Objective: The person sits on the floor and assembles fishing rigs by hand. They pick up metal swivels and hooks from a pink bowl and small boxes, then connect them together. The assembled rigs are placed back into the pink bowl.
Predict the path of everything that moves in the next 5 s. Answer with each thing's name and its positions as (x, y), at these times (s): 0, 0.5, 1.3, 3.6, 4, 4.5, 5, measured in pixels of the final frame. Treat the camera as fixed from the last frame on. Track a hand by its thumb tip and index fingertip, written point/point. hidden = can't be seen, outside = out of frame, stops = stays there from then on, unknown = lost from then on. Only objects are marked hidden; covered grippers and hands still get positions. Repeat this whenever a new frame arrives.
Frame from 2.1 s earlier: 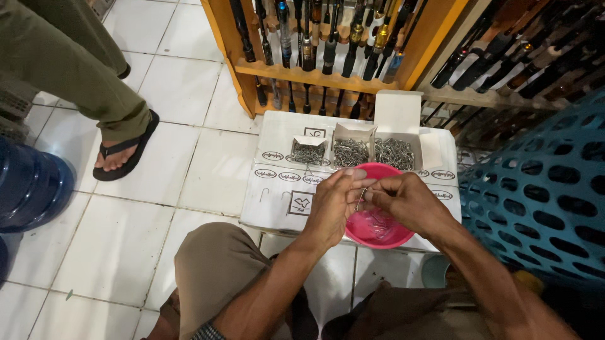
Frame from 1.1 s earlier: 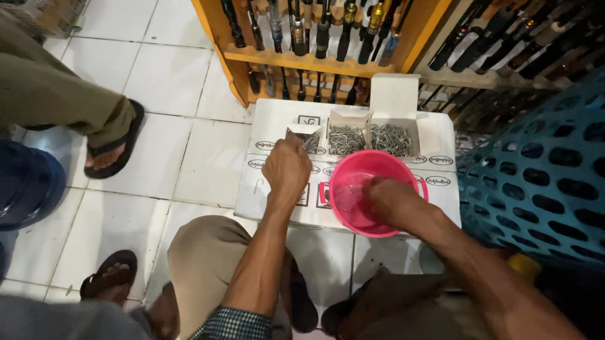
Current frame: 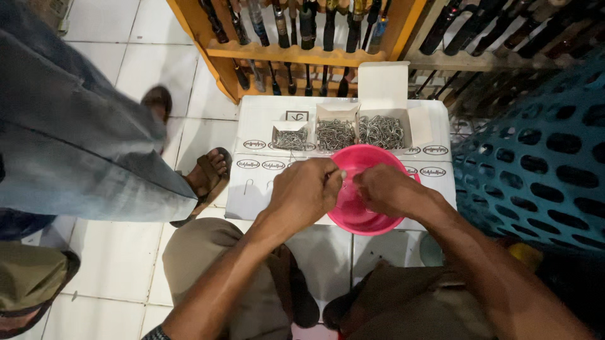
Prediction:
left hand: (338, 176)/(338, 186) (354, 196)/(362, 195) (349, 178)/(357, 189) (286, 143)/(292, 139) (281, 141)/(285, 141) (303, 148)/(300, 165) (325, 190)/(321, 197)
right hand: (364, 195)/(365, 196) (364, 178)/(356, 179) (371, 195)/(365, 196) (557, 138)/(488, 124) (361, 206)/(353, 207) (332, 209)/(338, 210) (359, 200)/(353, 192)

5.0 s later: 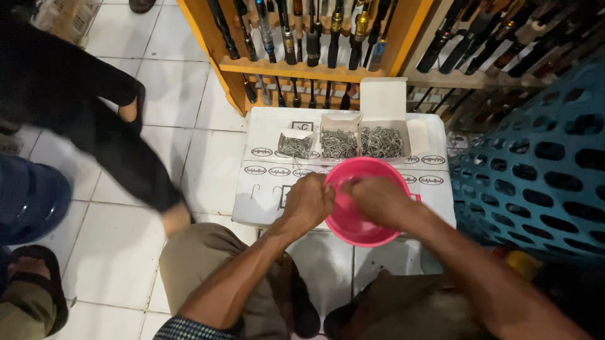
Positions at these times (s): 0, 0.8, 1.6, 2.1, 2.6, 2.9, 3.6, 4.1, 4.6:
silver fishing hook: hidden (382, 177) (338, 185) (345, 186) (356, 173) hidden hidden hidden hidden
left hand: (330, 193)/(325, 201) (328, 178)/(320, 187) (325, 138)/(359, 158) (340, 143)/(364, 164) (353, 182)/(360, 180) (314, 161)/(319, 162) (294, 150)/(295, 150) (319, 151)/(318, 160) (336, 144)/(350, 167)
right hand: (362, 204)/(356, 197) (383, 176)/(380, 169) (346, 194)/(341, 186) (349, 190)/(343, 186) (362, 173)/(359, 171) (366, 173)/(362, 173) (358, 206)/(357, 207) (362, 198)/(362, 201) (365, 184)/(358, 185)

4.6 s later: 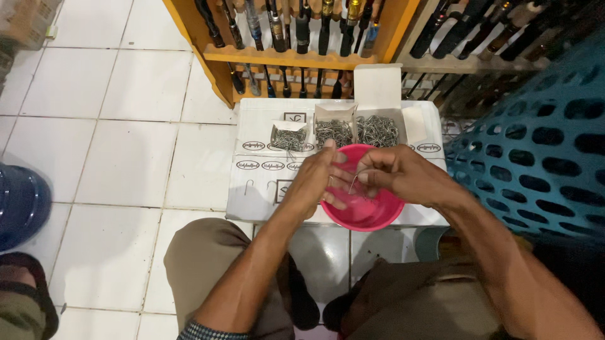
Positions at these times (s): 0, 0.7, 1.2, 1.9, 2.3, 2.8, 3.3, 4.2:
silver fishing hook: (354, 181) (337, 177) (338, 175) hidden hidden hidden hidden hidden
left hand: (332, 138)/(346, 161) (318, 135)/(348, 151) (330, 140)/(355, 161) (292, 146)/(294, 148) (293, 144)/(287, 144) (299, 153)/(308, 141) (305, 153)/(316, 147) (322, 169)/(330, 165)
right hand: (363, 179)/(356, 180) (344, 184)/(343, 180) (350, 175)/(345, 175) (360, 194)/(361, 190) (355, 202)/(359, 200) (369, 187)/(363, 193) (364, 185)/(353, 190) (357, 194)/(364, 193)

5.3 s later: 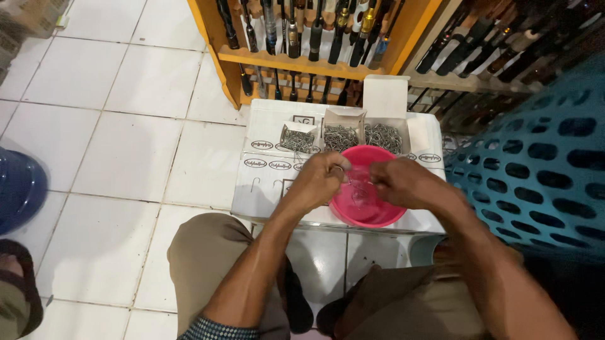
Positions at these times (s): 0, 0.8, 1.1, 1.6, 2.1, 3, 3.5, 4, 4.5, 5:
silver fishing hook: hidden (361, 187) (358, 189) (372, 157) hidden hidden hidden hidden hidden hidden
left hand: (338, 173)/(352, 169) (359, 183)/(376, 187) (364, 182)/(379, 192) (342, 166)/(356, 167) (332, 174)/(325, 169) (336, 180)/(332, 174) (337, 180)/(333, 174) (341, 170)/(334, 170) (362, 149)/(371, 175) (355, 141)/(366, 176)
right hand: (381, 189)/(375, 185) (371, 184)/(364, 176) (368, 186)/(363, 181) (391, 158)/(382, 148) (362, 126)/(356, 121) (360, 199)/(363, 196) (360, 201)/(364, 199) (376, 190)/(367, 191) (375, 185)/(367, 189) (368, 190)/(360, 187)

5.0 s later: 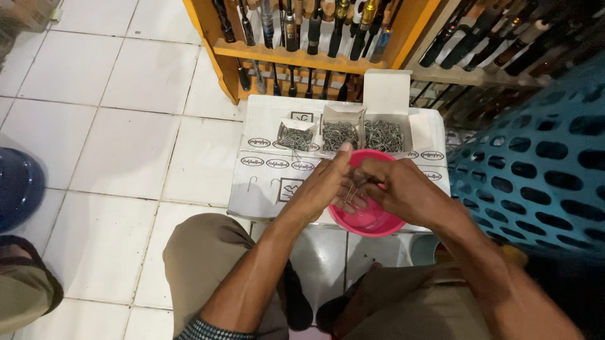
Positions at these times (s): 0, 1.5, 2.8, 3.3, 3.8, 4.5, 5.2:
silver fishing hook: (352, 192) (358, 172) hidden hidden hidden hidden hidden
silver fishing hook: hidden hidden hidden (378, 190) (375, 184) (369, 182) (369, 178)
left hand: (351, 141)/(363, 177) (354, 179)/(359, 179) (330, 162)/(337, 170) (359, 194)/(362, 199) (369, 200)/(374, 197) (369, 193)/(370, 195) (375, 189)/(373, 196)
right hand: (365, 192)/(357, 188) (362, 174)/(356, 166) (378, 189)/(371, 192) (384, 183)/(375, 188) (383, 171)/(378, 172) (381, 166)/(380, 168) (388, 165)/(390, 164)

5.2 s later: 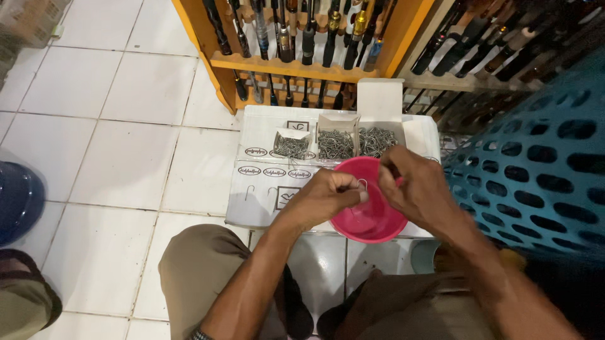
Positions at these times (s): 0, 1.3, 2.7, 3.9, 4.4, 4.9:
silver fishing hook: (363, 185) (351, 189) hidden hidden hidden hidden
left hand: (369, 197)/(368, 203) (340, 150)/(360, 174) (290, 150)/(293, 156) (334, 176)/(330, 179) (334, 176)/(329, 180) (355, 182)/(363, 172)
right hand: (381, 172)/(383, 171) (365, 185)/(362, 192) (367, 203)/(363, 205) (345, 196)/(351, 197) (349, 192)/(356, 200) (375, 180)/(365, 187)

